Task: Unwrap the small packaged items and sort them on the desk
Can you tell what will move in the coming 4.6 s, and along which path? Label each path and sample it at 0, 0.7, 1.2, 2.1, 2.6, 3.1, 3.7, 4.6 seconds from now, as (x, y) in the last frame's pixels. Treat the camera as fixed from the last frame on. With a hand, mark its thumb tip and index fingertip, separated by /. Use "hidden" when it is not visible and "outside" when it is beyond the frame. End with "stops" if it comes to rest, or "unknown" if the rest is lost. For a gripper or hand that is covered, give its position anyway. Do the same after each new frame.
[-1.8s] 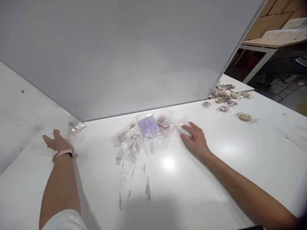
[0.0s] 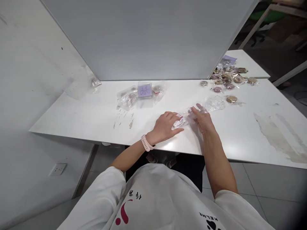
thin crinkled clear plastic wrap: (198, 113) (176, 113) (169, 120) (169, 122) (174, 118) (176, 123) (180, 126) (165, 124)
red and white card packets: (180, 121) (174, 122) (172, 122) (167, 118) (169, 117) (159, 115) (161, 116) (142, 87)
left hand: (177, 126)/(178, 121) (170, 124)/(168, 119) (169, 126)/(169, 118) (167, 121)/(164, 110) (168, 123)/(167, 116) (156, 113)/(156, 109) (159, 121)/(165, 114) (149, 91)/(148, 87)
right hand: (192, 109)/(195, 106) (181, 116)/(182, 109) (181, 118)/(182, 114) (184, 113)/(182, 116) (192, 116)/(191, 118) (203, 111)/(201, 115) (193, 119)/(195, 114) (178, 128)/(173, 129)

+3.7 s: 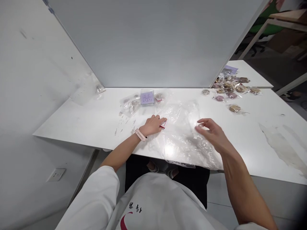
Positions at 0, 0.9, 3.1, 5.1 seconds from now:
thin crinkled clear plastic wrap: (182, 134) (168, 131) (76, 90) hidden
red and white card packets: (163, 124) (145, 96) hidden hidden
left hand: (161, 128)/(167, 121) (151, 99)/(151, 95) (82, 90)/(76, 85) unknown
right hand: (195, 128)/(197, 124) (180, 137)/(175, 137) (137, 98)/(133, 91) (106, 94)/(105, 93)

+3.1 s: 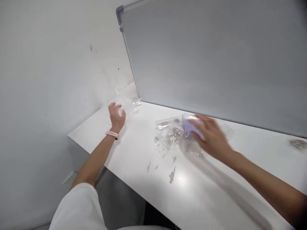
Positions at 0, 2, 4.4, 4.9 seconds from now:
thin crinkled clear plastic wrap: (122, 109) hidden (113, 74) (120, 99)
clear glossy plastic wrapper sheet: (136, 102) hidden (216, 192) (216, 190)
right hand: (193, 133)/(189, 122) (144, 111)/(143, 109) (225, 193)/(221, 181) unknown

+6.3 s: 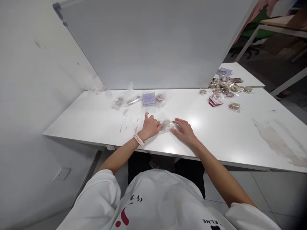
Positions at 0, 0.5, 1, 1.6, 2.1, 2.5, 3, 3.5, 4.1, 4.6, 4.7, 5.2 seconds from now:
clear glossy plastic wrapper sheet: (166, 125) (171, 127) (187, 109) (178, 122) (181, 127) (179, 125) (188, 125) (186, 126) (189, 139) (153, 113) (122, 85) (84, 104)
brown round badges in sleeves: (166, 125) (171, 127) (185, 115) (178, 126) (191, 126) (191, 126) (190, 125) (184, 126) (237, 90) hidden hidden hidden
left hand: (163, 124)/(158, 129) (162, 126)/(164, 115) (172, 119)/(173, 113) (176, 123)/(173, 125) (164, 126)/(162, 129) (173, 132)/(177, 125) (180, 130)/(186, 121) (181, 140)/(178, 117) (173, 158)/(183, 143) (133, 117)/(139, 114) (103, 104)/(104, 99) (91, 105)/(87, 102)
right hand: (172, 129)/(172, 122) (175, 126)/(177, 117) (189, 119)/(210, 102) (173, 131)/(180, 120) (199, 130)/(203, 123) (188, 135)/(193, 125) (214, 128)/(227, 116) (181, 129)/(179, 124) (232, 91)/(233, 89) (193, 94)/(195, 91) (184, 94)/(185, 90) (136, 110)/(133, 109)

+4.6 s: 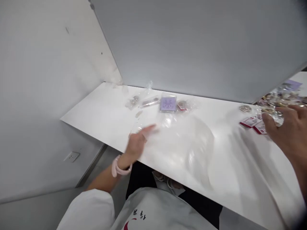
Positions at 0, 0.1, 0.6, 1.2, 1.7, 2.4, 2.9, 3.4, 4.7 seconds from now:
clear glossy plastic wrapper sheet: (180, 147) (142, 94) (97, 98) (94, 102) stops
thin crumpled clear plastic bag: (134, 101) (134, 101) (134, 101) (137, 106) (167, 145) (196, 151) (197, 149) (187, 151) (213, 168)
bronze round badges in sleeves: (134, 100) (134, 100) (134, 100) (148, 120) (165, 145) (183, 143) (193, 146) (184, 140) hidden
left hand: (146, 134)/(154, 128) (112, 109)/(115, 101) (105, 98)/(101, 94) (137, 108)/(138, 102) (167, 149)/(169, 140) (180, 144)/(174, 128) (197, 148)/(185, 127) (186, 139)/(175, 116) (198, 158)/(218, 165)
right hand: (234, 112)/(237, 109) (221, 111)/(223, 105) (150, 116)/(147, 113) (137, 116)/(136, 116) (169, 144)/(173, 136) (224, 152)/(225, 148) (213, 143)/(211, 138) (201, 176)/(201, 171) (214, 169)/(215, 167)

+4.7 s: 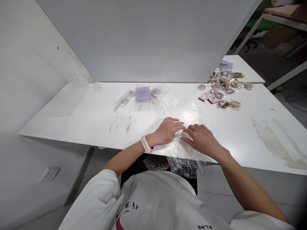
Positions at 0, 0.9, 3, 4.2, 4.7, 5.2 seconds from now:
thin crumpled clear plastic bag: (181, 134) (171, 128) (121, 131) hidden (53, 91) (53, 91)
bronze round badges in sleeves: hidden (170, 129) hidden hidden (222, 120) (222, 120)
left hand: (171, 132)/(185, 132) (173, 150)/(166, 154) (129, 122)/(129, 124) unknown
right hand: (183, 135)/(184, 135) (165, 140)/(165, 122) (153, 130)/(149, 111) (111, 97)/(110, 96) (139, 111)/(140, 103) (144, 121)/(144, 113)

